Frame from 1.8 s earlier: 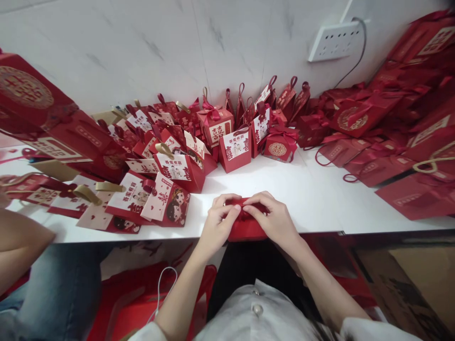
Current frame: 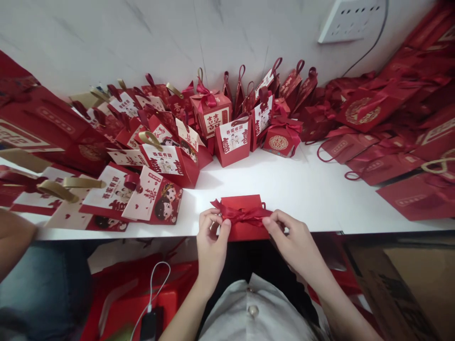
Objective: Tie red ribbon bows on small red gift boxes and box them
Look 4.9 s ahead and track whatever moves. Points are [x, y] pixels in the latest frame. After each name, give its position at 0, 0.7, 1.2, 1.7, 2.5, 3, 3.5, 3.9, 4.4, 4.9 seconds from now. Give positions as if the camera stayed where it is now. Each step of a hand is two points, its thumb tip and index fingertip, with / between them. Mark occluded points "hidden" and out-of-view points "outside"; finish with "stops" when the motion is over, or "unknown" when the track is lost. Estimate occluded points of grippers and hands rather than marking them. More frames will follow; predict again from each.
left hand: [226, 219]/[225, 228] [219, 217]/[218, 226] [223, 218]/[218, 221] [224, 220]/[221, 213] [225, 223]/[242, 215] [225, 223]/[243, 213] [225, 221]/[241, 210] [225, 218]/[219, 226] [226, 221]/[218, 233] [224, 222]/[216, 231]
right hand: [264, 217]/[275, 233] [263, 217]/[268, 224] [227, 208]/[229, 206] [225, 204]/[225, 196] [261, 215]/[268, 226] [252, 186]/[254, 185] [252, 228]/[252, 225] [256, 223]/[255, 223] [260, 213]/[266, 226] [263, 212]/[268, 223]

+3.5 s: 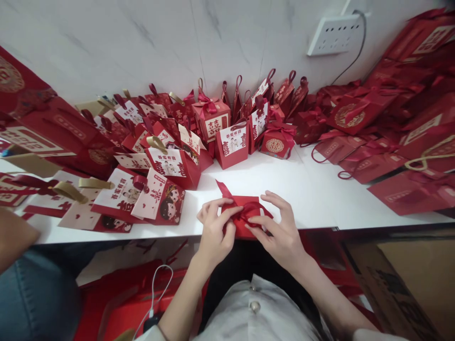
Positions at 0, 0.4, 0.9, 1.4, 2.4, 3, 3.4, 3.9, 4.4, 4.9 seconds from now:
left hand: [227, 219]/[241, 208] [227, 215]/[221, 224] [228, 218]/[220, 230] [225, 219]/[218, 229] [227, 196]/[229, 198] [232, 192]/[228, 198] [235, 188]/[231, 193] [231, 233]/[224, 223] [223, 218]/[215, 234] [222, 219]/[214, 234]
right hand: [252, 224]/[252, 220] [255, 219]/[255, 220] [259, 210]/[265, 222] [262, 208]/[267, 219] [257, 199]/[252, 197] [249, 190]/[250, 196] [237, 185]/[240, 190] [257, 236]/[268, 231] [259, 216]/[266, 229] [263, 216]/[271, 225]

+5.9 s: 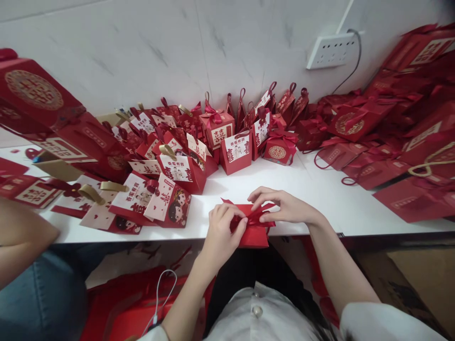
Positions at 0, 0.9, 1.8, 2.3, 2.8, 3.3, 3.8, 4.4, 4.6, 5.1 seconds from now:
small red gift box with red ribbon bow: [250, 225] [250, 225] [245, 225] [245, 227] [246, 220] [257, 214] [255, 210] stops
left hand: [242, 218]/[244, 218] [242, 217]/[247, 204] [226, 219]/[217, 232] [226, 222]/[220, 228] [237, 217]/[231, 200] [258, 190]/[259, 184] [250, 208]/[245, 193] [252, 207]/[244, 193] stops
right hand: [258, 220]/[253, 214] [269, 202]/[273, 215] [260, 218]/[269, 232] [271, 220]/[273, 230] [263, 220]/[268, 231] [260, 237]/[260, 254] [244, 237]/[238, 249] [244, 244]/[237, 256] [251, 252]/[244, 261] [278, 221]/[283, 240]

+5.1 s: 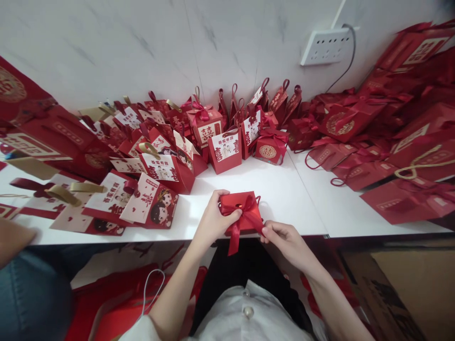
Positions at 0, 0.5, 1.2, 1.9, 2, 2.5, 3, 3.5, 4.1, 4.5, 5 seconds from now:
left hand: [238, 209]/[229, 195] [236, 207]/[224, 192] [224, 206]/[218, 214] [221, 207]/[216, 215] [221, 207]/[216, 215] [221, 205]/[217, 212] [222, 205]/[217, 213] [221, 206]/[216, 213] [220, 205]/[216, 214] [236, 219]/[220, 210] [221, 201]/[214, 216]
right hand: [261, 225]/[266, 244] [273, 207]/[277, 222] [253, 202]/[256, 208] [258, 206]/[260, 210] [258, 204]/[259, 207] [235, 212]/[232, 215] [238, 228]/[234, 231] [241, 240]/[232, 247] [280, 210]/[271, 221] [253, 199]/[263, 219] [254, 208]/[257, 210]

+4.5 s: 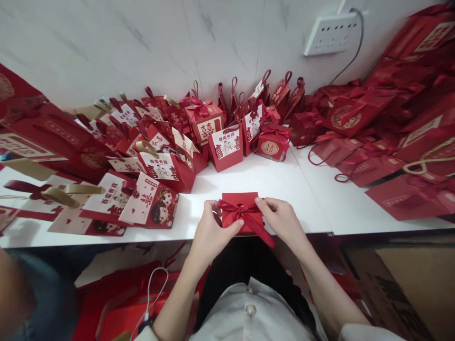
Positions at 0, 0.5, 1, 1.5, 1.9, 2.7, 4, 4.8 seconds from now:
left hand: [239, 218]/[222, 209] [223, 200]/[216, 216] [219, 207]/[217, 220] [222, 204]/[217, 211] [223, 203]/[217, 207] [233, 212]/[236, 214] [230, 239]/[224, 245] [226, 245]/[220, 250]
right hand: [256, 198]/[266, 218] [257, 207]/[260, 209] [260, 206]/[262, 206] [254, 207]/[249, 194] [243, 220]/[238, 223] [249, 233]/[239, 227] [252, 232]/[241, 225] [266, 228]/[257, 221]

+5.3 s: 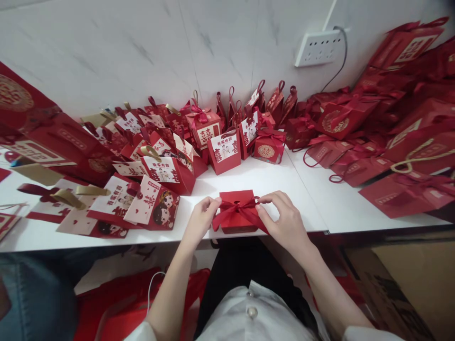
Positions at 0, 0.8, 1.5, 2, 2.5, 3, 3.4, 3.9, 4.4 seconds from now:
left hand: [220, 197]/[213, 210] [234, 216]/[227, 224] [232, 211]/[227, 228] [237, 219]/[233, 237] [240, 227]/[236, 246] [242, 232]/[243, 246] [243, 233]/[243, 244] [246, 240]/[249, 251] [214, 250]/[217, 259]
right hand: [261, 205]/[260, 205] [249, 210]/[248, 211] [240, 207]/[239, 212] [246, 205]/[241, 211] [246, 208]/[244, 214] [243, 218]/[240, 212] [244, 222]/[241, 219] [249, 229]/[244, 229] [277, 202]/[269, 204]

